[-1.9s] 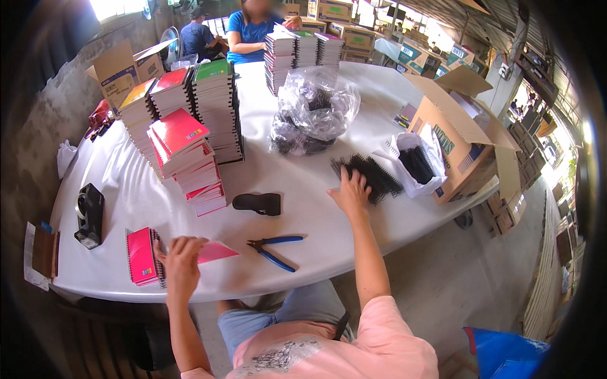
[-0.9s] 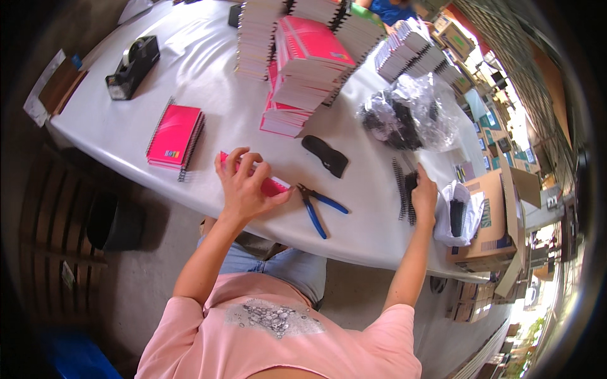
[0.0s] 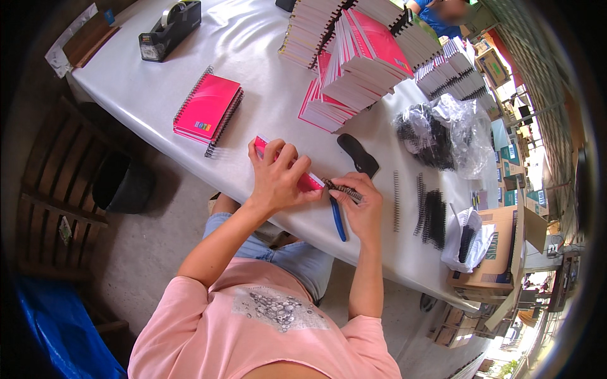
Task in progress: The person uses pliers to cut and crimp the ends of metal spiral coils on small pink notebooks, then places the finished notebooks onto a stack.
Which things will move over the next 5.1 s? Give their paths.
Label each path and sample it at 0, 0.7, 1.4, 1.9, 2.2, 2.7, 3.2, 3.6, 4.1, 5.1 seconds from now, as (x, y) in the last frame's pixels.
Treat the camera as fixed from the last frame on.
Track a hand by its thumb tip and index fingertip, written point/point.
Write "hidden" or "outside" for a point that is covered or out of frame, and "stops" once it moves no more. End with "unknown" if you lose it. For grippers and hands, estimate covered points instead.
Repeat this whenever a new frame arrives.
blue-handled pliers: (337, 210) (337, 210) (337, 210) (337, 210) (337, 210) (337, 210) (337, 210) (347, 204) (302, 182) (348, 218)
black rubber pad: (358, 155) (358, 155) (335, 185) (335, 164) (347, 172) (303, 158) (349, 140) (336, 151) stops
small pink notebook: (289, 166) (290, 167) (292, 174) (297, 174) (297, 170) (298, 168) (299, 166) (297, 161) (288, 162) (271, 150)
black spiral coil: (345, 191) (339, 193) (336, 208) (337, 198) (332, 192) (316, 180) (310, 161) (302, 154) (298, 150) (268, 128)
left hand: (319, 188)/(302, 167) (322, 190)/(299, 165) (316, 197)/(290, 169) (316, 193)/(293, 165) (308, 182)/(286, 152) (306, 183)/(275, 132) (291, 150)/(275, 134) (289, 157)/(248, 121) (277, 160)/(222, 123) (218, 139)/(189, 117)
right hand: (334, 192)/(337, 179) (337, 186)/(334, 170) (337, 182)/(327, 168) (340, 172)/(329, 164) (334, 170)/(322, 156) (308, 154)/(296, 142) (361, 160)/(373, 137) (334, 215)/(349, 195) (291, 196)/(298, 169) (306, 168)/(323, 139)

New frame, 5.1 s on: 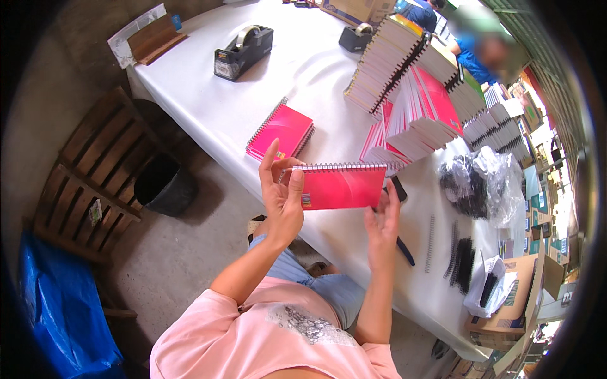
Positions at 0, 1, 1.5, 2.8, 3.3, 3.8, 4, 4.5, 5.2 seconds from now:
small pink notebook: (342, 187) (291, 135) (285, 133) stops
small pink notebook: (440, 98) (440, 98) (435, 100) (344, 205) (347, 202) (352, 200) (352, 203) (353, 207) (352, 211)
black spiral coil: (341, 167) (307, 146) stops
black spiral coil: (430, 244) (430, 244) (430, 244) (399, 233) (384, 235) (388, 230) (390, 231) (393, 237) (385, 244)
left hand: (300, 169)/(273, 142) (275, 165)/(269, 129) (263, 157)/(247, 125) (370, 225)/(353, 210) (371, 222)/(360, 204) (375, 228)/(364, 202) (373, 227)/(360, 202) stops
right hand: (368, 207)/(384, 183) (303, 122)/(320, 110) (394, 100)/(430, 89) (392, 232)/(393, 218) (384, 222)/(376, 214) (380, 233)/(384, 217) (385, 224)/(383, 212) (382, 239)/(384, 219) (395, 197)/(388, 183)

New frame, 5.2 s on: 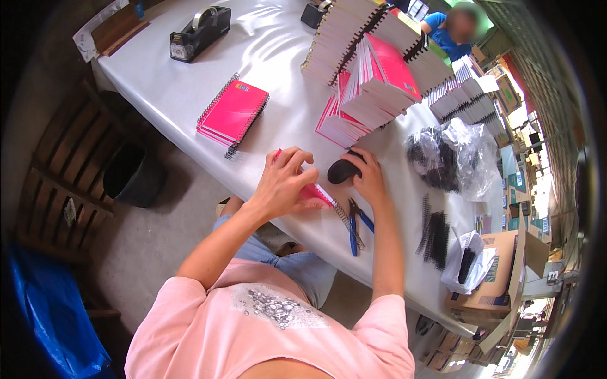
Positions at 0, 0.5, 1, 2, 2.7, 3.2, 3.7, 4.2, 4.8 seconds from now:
blue-handled pliers: (358, 220) (358, 220) (358, 220) (358, 220) (339, 218) (305, 213) (351, 221) stops
black rubber pad: (345, 168) (343, 205) (336, 178) (323, 161) (380, 182) stops
small pink notebook: (306, 185) (305, 184) (310, 183) (315, 188) (312, 166) (321, 153) (288, 150) (235, 112) (228, 108)
black spiral coil: (343, 218) (350, 230) (338, 207) (319, 186) (319, 162) (328, 154) (290, 131) (223, 100) (216, 93)
left hand: (325, 204)/(312, 179) (325, 207)/(307, 182) (316, 200)/(300, 170) (315, 193)/(291, 152) (299, 169)/(264, 131) (296, 171)/(275, 149) (240, 145)/(238, 128) (209, 118)/(207, 111) (196, 114)/(191, 105)
right hand: (354, 169)/(346, 154) (342, 206)/(334, 193) (336, 185)/(331, 172) (331, 168)/(328, 157) (330, 223)/(346, 199) (316, 215)/(298, 197) (326, 192)/(348, 168) (258, 95)/(265, 80) (244, 80)/(262, 63)

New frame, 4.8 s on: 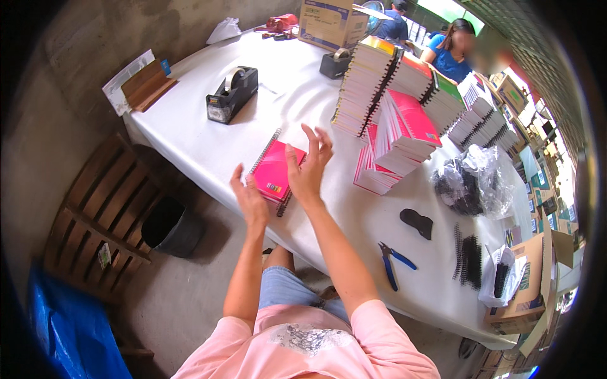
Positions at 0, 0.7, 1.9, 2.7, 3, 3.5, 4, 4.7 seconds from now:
black rubber pad: (416, 223) (416, 223) (416, 223) (416, 223) (416, 223) (413, 220) (383, 233) (380, 220)
small pink notebook: (414, 117) (403, 135) (337, 225) (340, 224) (340, 224) (347, 230) (348, 235) (354, 233)
black spiral coil: hidden hidden (459, 241) (383, 245) (380, 248) (385, 256) (388, 262) (370, 240)
left hand: (248, 175)/(240, 166) (370, 166)/(353, 135) (362, 240)/(351, 227) (363, 241)/(354, 227) (365, 242)/(352, 228) (366, 246)/(354, 222) (364, 249)/(348, 230) (362, 246)/(345, 218)
right hand: (291, 144)/(305, 126) (419, 165)/(433, 161) (464, 241)/(467, 232) (378, 242)/(372, 233) (372, 248)/(366, 235) (412, 229)/(407, 217) (382, 243)/(376, 232) (383, 230)/(375, 220)

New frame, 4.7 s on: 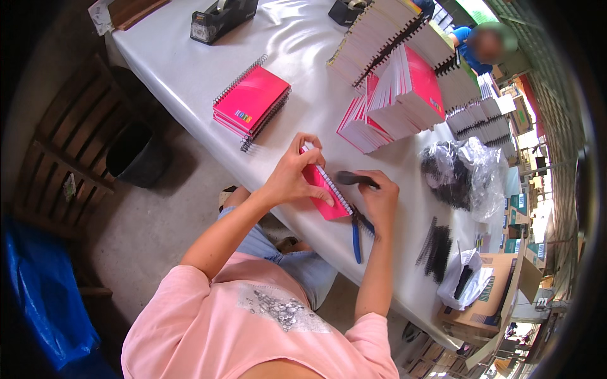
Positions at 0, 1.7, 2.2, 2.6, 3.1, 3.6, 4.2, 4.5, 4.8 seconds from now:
blue-handled pliers: (358, 227) (341, 214) (313, 209) (368, 225) stops
black rubber pad: (357, 179) (402, 194) stops
small pink notebook: (324, 186) (327, 162) (336, 157) (309, 161) (263, 95) (255, 98) stops
small pink notebook: (425, 82) (425, 82) (425, 82) (425, 82) (425, 82) (425, 82) (426, 81) (419, 99) (327, 165)
black spiral coil: (341, 199) (333, 159) (341, 157) (322, 153) (248, 81) stops
left hand: (331, 203)/(318, 167) (313, 169)/(292, 133) (310, 171)/(291, 151) (283, 153)/(287, 122) (220, 95)/(218, 83) (233, 108)/(226, 93) (288, 106)/(272, 71) (381, 103)/(369, 69) (331, 177)/(339, 175)
right hand: (358, 191)/(351, 177) (331, 223)/(345, 202) (324, 221)/(318, 201) (353, 200)/(384, 176) (280, 82)/(297, 66) (280, 81)/(304, 63) (437, 98)/(441, 107) (421, 137)/(436, 136) (431, 227)/(442, 224)

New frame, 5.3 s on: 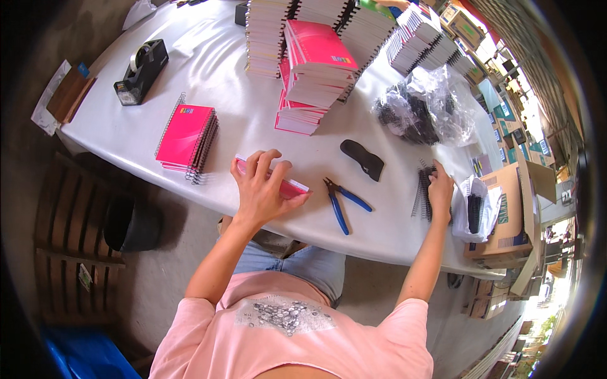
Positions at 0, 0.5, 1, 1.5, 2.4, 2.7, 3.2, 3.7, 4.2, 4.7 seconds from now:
blue-handled pliers: (341, 199) (341, 199) (341, 199) (341, 199) (341, 199) (341, 199) (341, 199) (341, 199) (318, 200) (291, 210)
black rubber pad: (363, 159) (363, 159) (363, 159) (352, 156) (308, 173) (312, 163) (295, 163) (357, 160) stops
small pink notebook: (272, 179) (278, 176) (279, 172) (282, 182) (287, 183) (289, 182) (289, 184) (293, 178) (283, 164) (287, 149)
black spiral coil: (427, 180) (340, 190) (323, 193) (328, 220) (322, 205) (312, 194) (298, 181) (300, 169) (294, 155) (296, 150)
left hand: (304, 191)/(285, 176) (305, 188)/(286, 174) (312, 190)/(286, 172) (306, 197)/(280, 173) (305, 199)/(280, 173) (300, 196)/(272, 164) (298, 193)/(262, 148) (278, 162)/(268, 154) (279, 172)/(267, 169) (279, 179)/(270, 171)
right hand: (434, 178)/(437, 160) (336, 191)/(327, 174) (320, 196)/(313, 183) (352, 173)/(346, 158) (329, 176)/(314, 167) (322, 171)/(308, 163) (301, 164)/(286, 156) (371, 173)/(375, 154) (318, 209)/(317, 188) (299, 209)/(288, 192)

